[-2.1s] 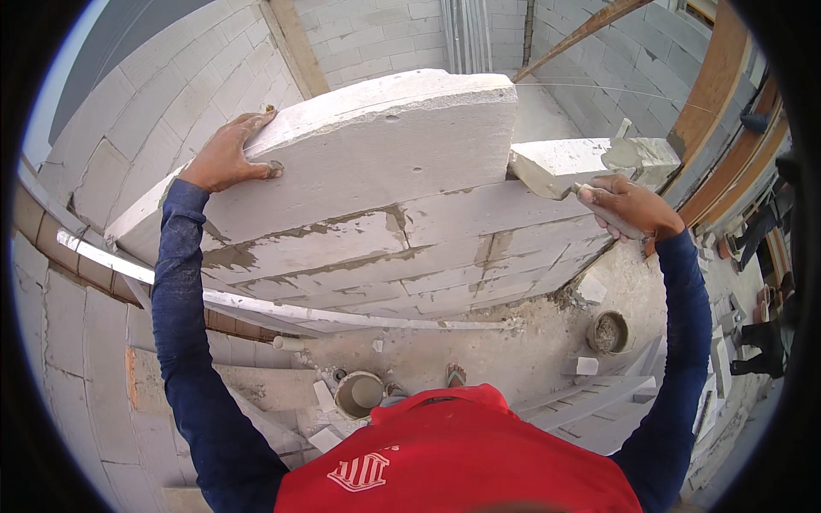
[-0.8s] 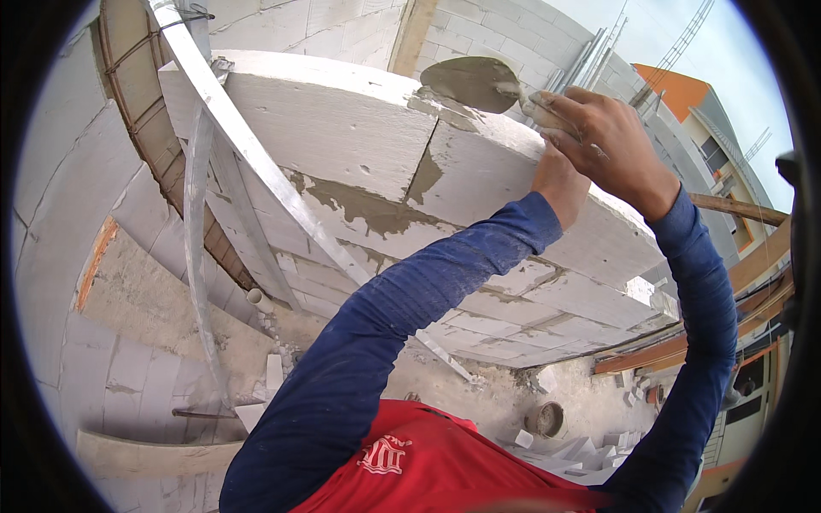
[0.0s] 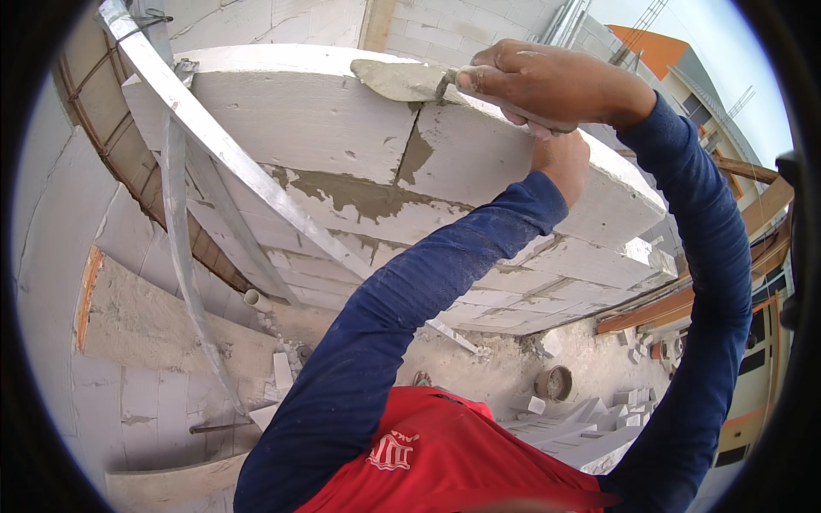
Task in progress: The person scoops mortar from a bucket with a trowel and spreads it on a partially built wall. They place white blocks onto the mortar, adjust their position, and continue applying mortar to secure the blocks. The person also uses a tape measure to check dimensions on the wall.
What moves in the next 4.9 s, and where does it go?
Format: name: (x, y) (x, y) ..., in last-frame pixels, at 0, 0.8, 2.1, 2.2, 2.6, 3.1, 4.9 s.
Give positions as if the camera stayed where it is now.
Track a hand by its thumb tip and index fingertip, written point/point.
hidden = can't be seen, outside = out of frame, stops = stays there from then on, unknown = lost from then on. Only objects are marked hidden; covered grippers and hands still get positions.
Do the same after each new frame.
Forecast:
steel trowel with pale handle: (427, 83) (636, 256) (593, 313) (617, 313) (642, 268) (639, 270) (577, 352)
left hand: (563, 154)/(563, 140) (572, 154)/(548, 135) (553, 118)/(520, 103) (566, 117)/(529, 99) unknown
right hand: (485, 122)/(476, 83) (665, 302)/(627, 292) (583, 334)/(581, 337) (607, 334)/(604, 339) (636, 288)/(631, 297) (632, 297)/(626, 303) (579, 364)/(583, 350)

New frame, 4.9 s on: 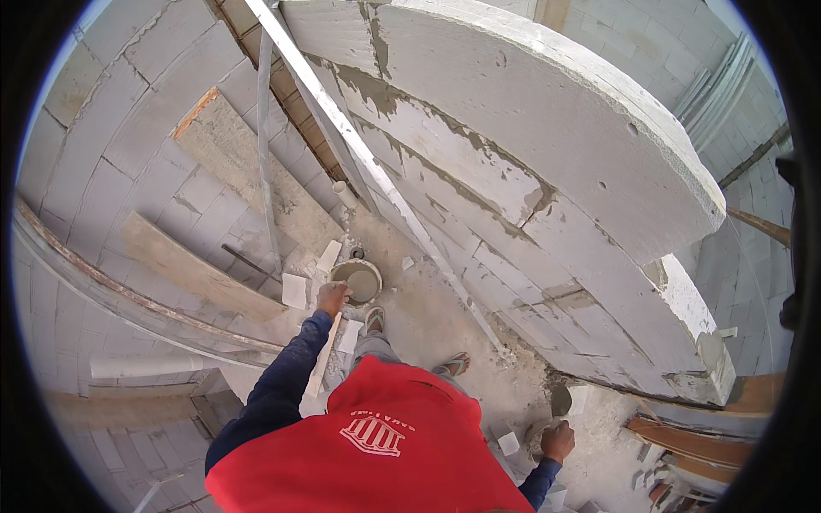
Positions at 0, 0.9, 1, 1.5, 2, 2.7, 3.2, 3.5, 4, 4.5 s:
steel trowel with pale handle: (561, 404) (429, 138) (457, 154) (590, 250) (556, 396) (460, 378) (446, 364) (435, 343) (463, 327) (523, 388)
pale mortar bucket with handle: (357, 282) (357, 282) (357, 282) (357, 282) (357, 282) (357, 282) (367, 278) (366, 283) (448, 320) (536, 384)
left hand: (346, 284)/(349, 285) (311, 288)/(316, 291) (316, 307)/(320, 310) (345, 317)/(350, 319) (343, 334)/(345, 338) (341, 298)/(344, 301) (355, 286)/(356, 296) (349, 287)/(346, 297) (417, 300)/(418, 300) (522, 340)/(518, 341)
right hand: (551, 420)/(569, 408) (428, 187)/(442, 176) (451, 204)/(466, 192) (569, 287)/(588, 285) (544, 393)/(543, 406) (451, 400)/(454, 408) (439, 383)/(443, 393) (427, 370)/(439, 366) (468, 351)/(470, 348) (512, 399)/(519, 397)

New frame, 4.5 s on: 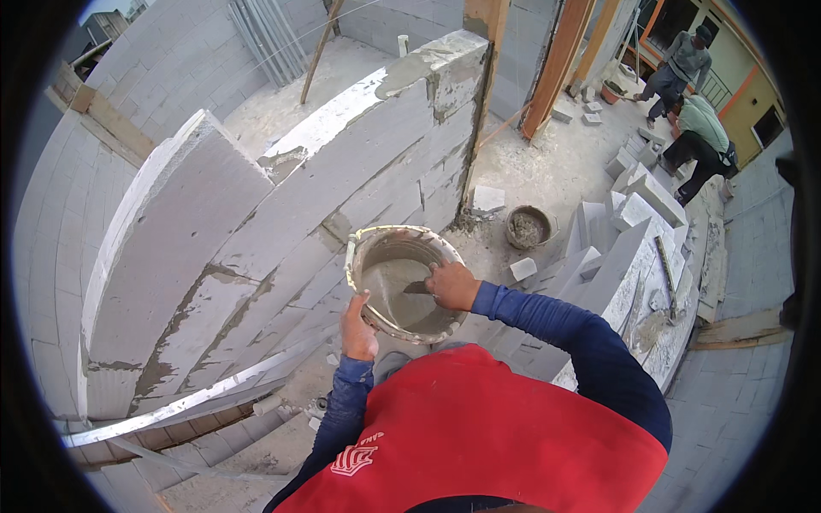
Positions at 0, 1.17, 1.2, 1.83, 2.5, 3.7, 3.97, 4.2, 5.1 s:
steel trowel with pale handle: (421, 286) (691, 296) (693, 303) (700, 335) stops
pale mortar bucket with handle: (404, 282) (670, 271) (672, 277) (669, 322) stops
tape measure: hidden hidden hidden hidden hidden (654, 150) (654, 150) (649, 151) (643, 130)
left hand: (358, 294)/(363, 295) (628, 213)/(641, 232) (642, 224)/(651, 241) (622, 250)/(620, 264) (535, 159)/(533, 158) (607, 131)/(606, 134) (633, 145)/(631, 140) (644, 159)/(643, 149) (629, 140)/(624, 149)
right hand: (436, 295)/(436, 286) (703, 357)/(684, 340) (708, 366)/(690, 351) (688, 410)/(675, 402) (637, 193)/(630, 206) (588, 217)/(585, 215) (551, 155)/(548, 153) (573, 122)/(567, 122) (629, 128)/(630, 142)

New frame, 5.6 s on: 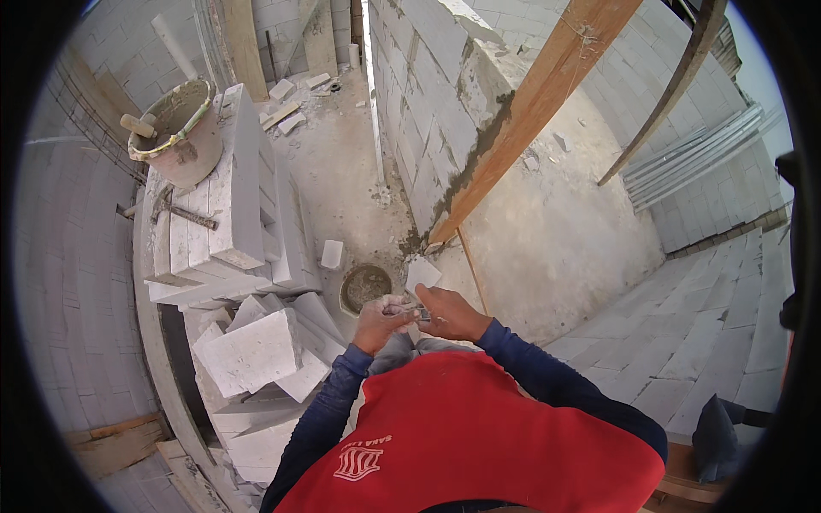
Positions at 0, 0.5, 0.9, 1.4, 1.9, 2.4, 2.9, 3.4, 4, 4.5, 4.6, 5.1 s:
tape measure: (410, 312) (490, 240) (434, 123) (499, 60) (533, 105) (558, 169) (530, 209) (422, 254) (430, 352) (408, 426) (396, 438) (334, 456)
left hand: (414, 313)/(410, 302) (484, 256)/(490, 252) (434, 155)/(427, 160) (428, 12)/(432, 17) outside outside outside outside (525, 38)/(531, 38) (571, 210)/(578, 204) (576, 290)/(585, 284) (427, 497)/(436, 492)
right hand: (420, 327)/(420, 298) (474, 265)/(491, 256) (423, 159)/(446, 161) (538, 205)/(549, 216) (552, 190)/(561, 204) (555, 176)/(567, 193) (523, 182)/(536, 206) (415, 236)/(414, 256) (426, 339)/(425, 352) (406, 415)/(401, 418) (400, 422)/(392, 423) (354, 445)/(347, 429)

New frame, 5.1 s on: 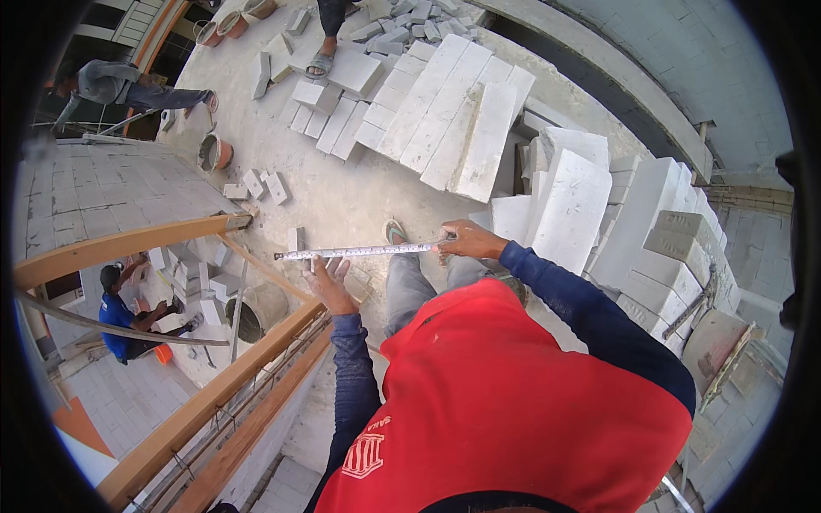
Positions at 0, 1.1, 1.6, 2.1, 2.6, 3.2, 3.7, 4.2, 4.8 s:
tape measure: (448, 241) (330, 169) (368, 115) (389, 127) (389, 127) (389, 127) (389, 127) hidden hidden
long white concrete block: (423, 96) (423, 96) (423, 96) (429, 87) (416, 81) (372, 137) (410, 272) (457, 373) (521, 422)
left hand: (320, 260)/(313, 255) (346, 175)/(331, 167) (381, 127)/(367, 115) (469, 48)/(469, 39) (429, 33)/(420, 20) (330, 59)/(323, 56) (358, 139)/(357, 138) (500, 249)/(502, 224) (604, 375)/(617, 354)
right hand: (434, 251)/(447, 244) (477, 321)/(473, 321) (375, 224)/(370, 228) (389, 200)/(376, 194) (390, 189)/(382, 175) (380, 229)/(371, 226) (415, 355)/(412, 346) (403, 425)/(406, 414) (401, 452)/(411, 436)

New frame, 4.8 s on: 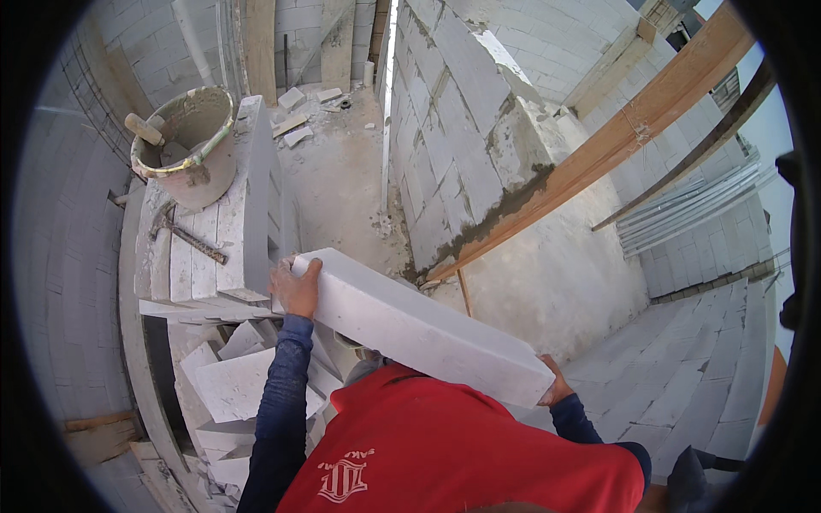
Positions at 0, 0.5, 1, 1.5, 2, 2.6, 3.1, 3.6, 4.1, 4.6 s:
long white concrete block: (421, 327) (410, 238) (414, 189) (397, 171) (342, 140) (272, 82) (243, 74) (230, 93) (230, 88) (219, 96)
left hand: (315, 264)/(292, 260) (359, 170)/(338, 166) (378, 136)/(362, 134) (383, 109)/(380, 119) (390, 88)/(386, 98) (433, 69)/(433, 82) (341, 59)/(362, 80) (294, 66)/(321, 82) (297, 66)/(301, 92) (281, 68)/(288, 96)
right hand: (544, 356)/(523, 356) (502, 292)/(480, 293) (495, 283)/(474, 277) (437, 244)/(424, 240) (359, 139)/(347, 166) (216, 26)/(203, 78) (141, 105)/(154, 114) (120, 145)/(135, 149) (108, 139)/(117, 147) (97, 151)/(99, 165)

